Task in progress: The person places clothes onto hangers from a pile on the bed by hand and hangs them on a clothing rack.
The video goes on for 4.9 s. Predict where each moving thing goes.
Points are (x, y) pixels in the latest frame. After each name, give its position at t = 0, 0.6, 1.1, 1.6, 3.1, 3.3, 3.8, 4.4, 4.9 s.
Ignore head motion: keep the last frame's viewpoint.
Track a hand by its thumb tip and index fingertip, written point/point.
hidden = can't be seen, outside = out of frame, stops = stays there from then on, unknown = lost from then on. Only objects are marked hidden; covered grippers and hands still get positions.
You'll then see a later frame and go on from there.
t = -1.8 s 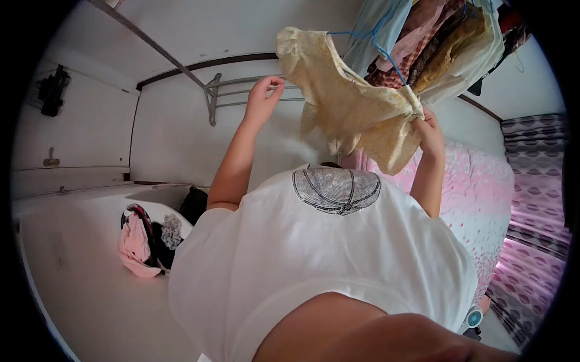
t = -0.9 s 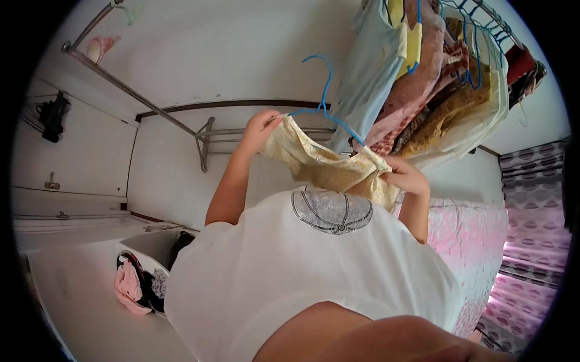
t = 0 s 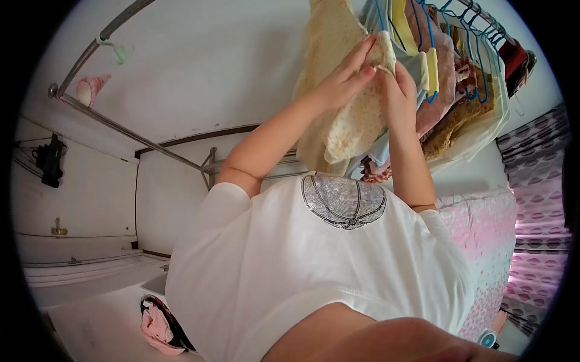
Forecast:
cream floral blouse: (343, 100) (343, 81) (355, 89) (360, 58) (392, 138) stops
blue hanger: (381, 16) (374, 1) (382, 8) (392, 16) (392, 16) (392, 16) (392, 16) (392, 16) hidden
left hand: (373, 69)/(368, 36) (359, 39)/(362, 25) (372, 54)/(373, 41) (383, 98)/(381, 65) (406, 317)/(426, 309) (407, 318)/(426, 310) (417, 313)/(433, 307) (421, 300)/(435, 295) (417, 328)/(430, 324)
right hand: (382, 70)/(373, 57) (369, 42)/(362, 37) (376, 53)/(374, 47) (376, 76)/(394, 59) (410, 319)/(427, 320) (407, 322)/(422, 328) (408, 332)/(420, 339) (405, 347)/(415, 354) (422, 359)/outside

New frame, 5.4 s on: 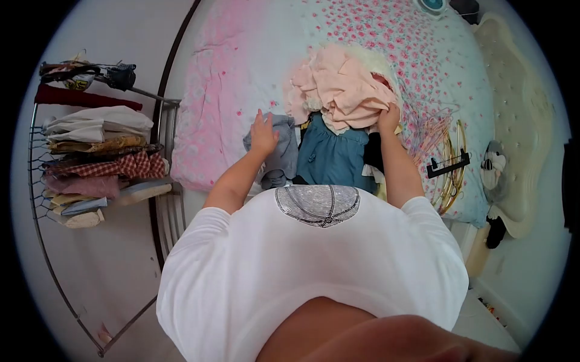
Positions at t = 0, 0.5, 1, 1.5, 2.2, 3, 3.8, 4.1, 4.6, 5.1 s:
peach lace-trimmed garment: (352, 92) (322, 103) (310, 129) (306, 121) (330, 124) (328, 140) (316, 148) (329, 146) (319, 144) (335, 151)
left hand: (277, 132)/(270, 112) (319, 137)/(325, 121) (299, 121)/(304, 116) (294, 122)/(292, 99) (332, 104)/(337, 97) (305, 122)/(299, 122) (286, 140)/(278, 137) (297, 139)/(295, 135) (287, 129)/(284, 127) (311, 132)/(309, 129)
right hand: (385, 109)/(388, 102) (311, 144)/(313, 132) (328, 136)/(332, 120) (338, 109)/(335, 93) (377, 140)/(367, 115) (375, 110)/(377, 106) (383, 143)/(379, 136) (383, 131)/(389, 112) (388, 142)/(384, 128) (398, 156)/(401, 152)

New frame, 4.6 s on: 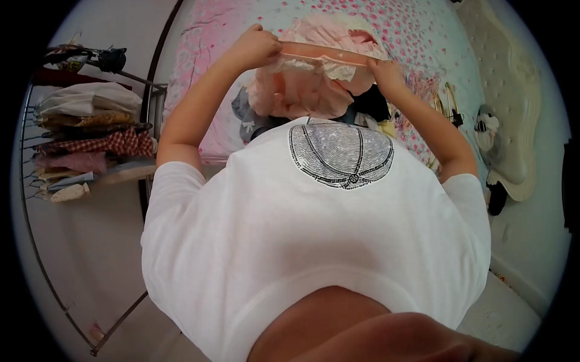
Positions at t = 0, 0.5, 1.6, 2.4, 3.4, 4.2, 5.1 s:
peach lace-trimmed garment: (308, 81) (327, 88) (351, 86) (355, 82) (355, 86) hidden (353, 84)
left hand: (274, 55)/(271, 54) (299, 63)/(296, 62) (328, 79)/(324, 79) (340, 79)/(336, 79) (340, 83)/(337, 83) unknown
right hand: (377, 74)/(371, 62) (389, 88)/(391, 85) (419, 108)/(428, 96) (435, 106)/(434, 95) (438, 107)/(438, 98) (421, 106)/(425, 109) (406, 110)/(411, 110)

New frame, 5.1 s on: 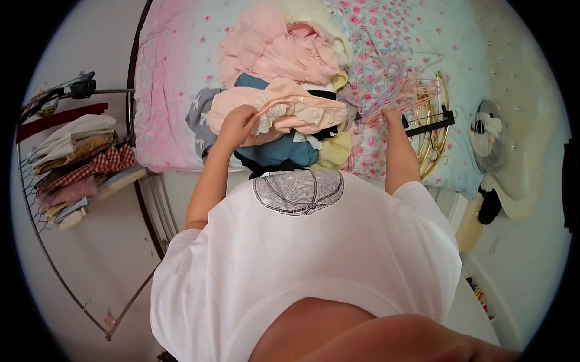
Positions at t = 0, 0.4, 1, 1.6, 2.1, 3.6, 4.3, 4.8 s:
pink plastic hangers: (402, 98) (400, 106) (403, 98) (402, 108) (402, 108) (402, 108) (402, 108) (406, 117)
lavender plastic hanger: (385, 83) (385, 83) (382, 95) (364, 102) (370, 97) (413, 120) (424, 115) (421, 109)
left hand: (257, 117)/(256, 116) (259, 118)/(258, 116) (262, 119)/(260, 118) (265, 118)/(263, 115) (276, 106)/(275, 103) (308, 119)/(306, 115) (400, 95)/(397, 94) (388, 88)/(392, 89)
right hand: (381, 109)/(388, 108) (393, 134)/(398, 133) (371, 106)/(374, 109) (354, 106)/(361, 115) (361, 113)/(364, 119) (401, 141)/(401, 137) (399, 142)/(402, 139) (414, 118)/(417, 104)

